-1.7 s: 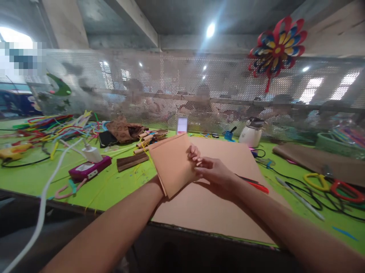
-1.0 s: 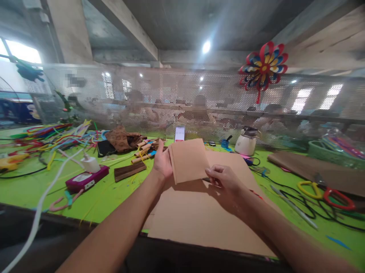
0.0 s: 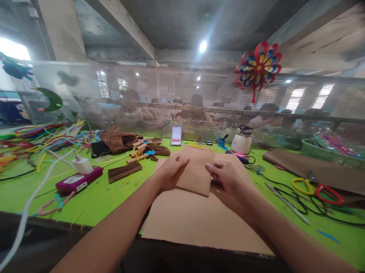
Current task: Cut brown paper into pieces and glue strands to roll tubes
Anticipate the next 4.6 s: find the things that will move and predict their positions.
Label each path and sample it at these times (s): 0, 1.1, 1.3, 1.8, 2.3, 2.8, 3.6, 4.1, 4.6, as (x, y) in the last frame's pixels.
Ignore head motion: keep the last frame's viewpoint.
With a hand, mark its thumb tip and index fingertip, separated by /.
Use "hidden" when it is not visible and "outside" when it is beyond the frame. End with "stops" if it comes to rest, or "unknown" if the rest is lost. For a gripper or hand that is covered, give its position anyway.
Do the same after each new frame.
orange and black utility knife: hidden (222, 188) (234, 179) (249, 185) (248, 184) (237, 173) (232, 184) (234, 187) (249, 169)
small folded brown paper: (194, 171) (194, 188) (194, 191) (194, 192) (194, 194) (196, 196) (194, 195) (192, 193) (192, 191)
right hand: (205, 165)/(214, 174) (222, 188)/(225, 190) (238, 185)/(238, 184) (258, 191)/(257, 186) (258, 190)/(257, 185) (245, 179)/(246, 174) (246, 191)/(242, 186) (251, 196)/(244, 187) (250, 178)/(250, 172)

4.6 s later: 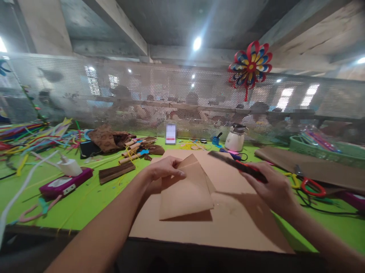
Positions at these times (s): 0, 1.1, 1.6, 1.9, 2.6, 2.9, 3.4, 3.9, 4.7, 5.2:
orange and black utility knife: (241, 167) (224, 184) stops
small folded brown paper: (186, 190) (196, 173) (194, 182) (196, 173) (198, 178) (199, 175) (202, 174) (203, 175) (201, 177) (197, 175)
left hand: (186, 179)/(189, 174) (176, 158)/(179, 155) (192, 177)/(188, 179) (192, 170)/(191, 170) (196, 171)/(200, 170) (198, 167)/(197, 169) (201, 168)/(199, 171) (202, 167)/(200, 170) (200, 167)/(201, 169) (197, 165)/(196, 168)
right hand: (242, 175)/(242, 169) (215, 172)/(220, 182) (210, 178)/(213, 186) unknown

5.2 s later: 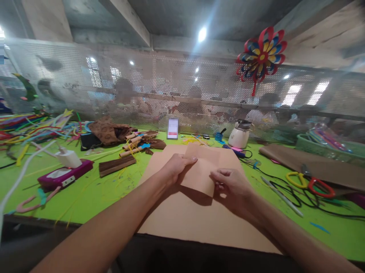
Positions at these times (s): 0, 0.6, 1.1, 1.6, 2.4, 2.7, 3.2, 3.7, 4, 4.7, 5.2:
orange and black utility knife: (230, 181) (230, 181) (230, 181) (230, 181) (230, 181) (230, 181) (230, 181) (230, 181) (230, 181) (216, 174) (231, 165)
small folded brown paper: (200, 171) (197, 165) (195, 160) (200, 163) (205, 168) (206, 171) (206, 174) (203, 177) (200, 174) (197, 192) (196, 191)
left hand: (200, 161)/(199, 163) (196, 155)/(197, 158) (193, 152)/(194, 155) (199, 152)/(199, 156) (204, 158)/(202, 162) (205, 160)/(203, 163) (205, 163)/(204, 165) (204, 165)/(204, 166) (201, 164)/(201, 166) (191, 175)/(191, 176) (196, 177)/(195, 179)
right hand: (213, 171)/(220, 180) (207, 177)/(216, 190) (206, 179)/(214, 190) (211, 170)/(219, 184) (220, 163)/(228, 176) (222, 159)/(226, 171) (226, 158)/(230, 167) (226, 158)/(229, 170) (222, 160)/(229, 174) (216, 176)/(214, 176) (234, 173)/(233, 172)

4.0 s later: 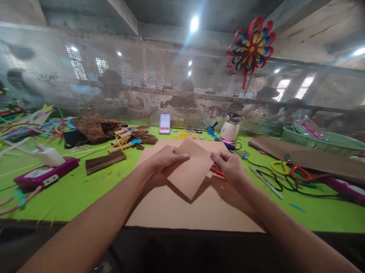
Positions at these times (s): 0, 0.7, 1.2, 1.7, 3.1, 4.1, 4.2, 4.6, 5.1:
orange and black utility knife: (217, 172) (207, 167) (220, 157) (237, 179) (230, 172) (231, 199) (231, 200) (233, 205) (230, 205)
small folded brown paper: (189, 168) (187, 184) (187, 184) (187, 182) (186, 184) (192, 186) stops
left hand: (191, 158)/(191, 159) (182, 168)/(181, 169) (186, 171)/(186, 172) (186, 164)/(184, 167) (188, 166)/(188, 171) (197, 172)/(195, 171) stops
right hand: (211, 153)/(218, 166) (206, 169)/(205, 169) (223, 164)/(222, 164) (243, 186)/(238, 181) (238, 178)/(236, 175) (233, 203)/(224, 197) (235, 206)/(225, 199) (243, 214)/(231, 206) (238, 213)/(228, 206)

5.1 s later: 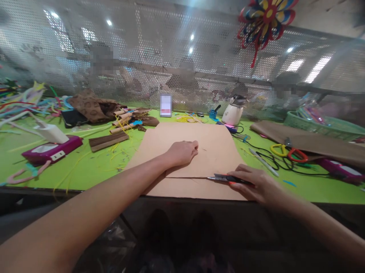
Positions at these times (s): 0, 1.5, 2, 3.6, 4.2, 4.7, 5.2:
orange and black utility knife: (228, 179) (200, 180) (193, 181) (219, 143) stops
small folded brown paper: (191, 165) (191, 164) (191, 164) (198, 153) (200, 148) hidden hidden
small cut brown paper piece: hidden hidden hidden (202, 173) (203, 152) hidden hidden
left hand: (197, 152)/(195, 151) (197, 151)/(196, 150) (198, 151)/(197, 150) (190, 139)/(189, 141) (192, 131)/(193, 130) (196, 145)/(196, 145) (195, 147)/(196, 150)
right hand: (235, 186)/(226, 181) (205, 186)/(201, 183) (200, 188)/(194, 183) (208, 143)/(206, 142) (207, 144)/(206, 144) (257, 124)/(255, 124) (249, 135)/(252, 132)

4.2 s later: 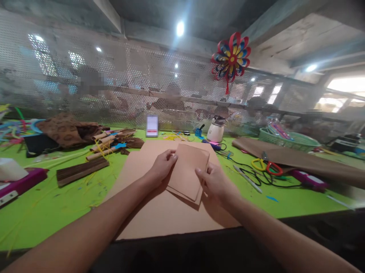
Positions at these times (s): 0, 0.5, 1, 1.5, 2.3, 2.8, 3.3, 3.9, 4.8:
orange and black utility knife: (207, 164) (207, 164) (207, 164) (207, 164) (207, 164) (206, 159) (229, 161) stops
large brown paper sheet: (175, 188) (175, 188) (175, 188) (175, 188) (175, 188) (175, 188) (181, 178) (179, 184) (177, 173)
left hand: (180, 155)/(181, 152) (185, 168)/(185, 168) (184, 170)/(185, 173) (185, 171)/(185, 174) (183, 181)/(188, 180) (191, 199)/(189, 194) (190, 189)/(190, 189) (178, 174)/(180, 172) (165, 156)/(172, 164)
right hand: (195, 168)/(194, 167) (239, 143)/(237, 142) (234, 152)/(236, 149) unknown

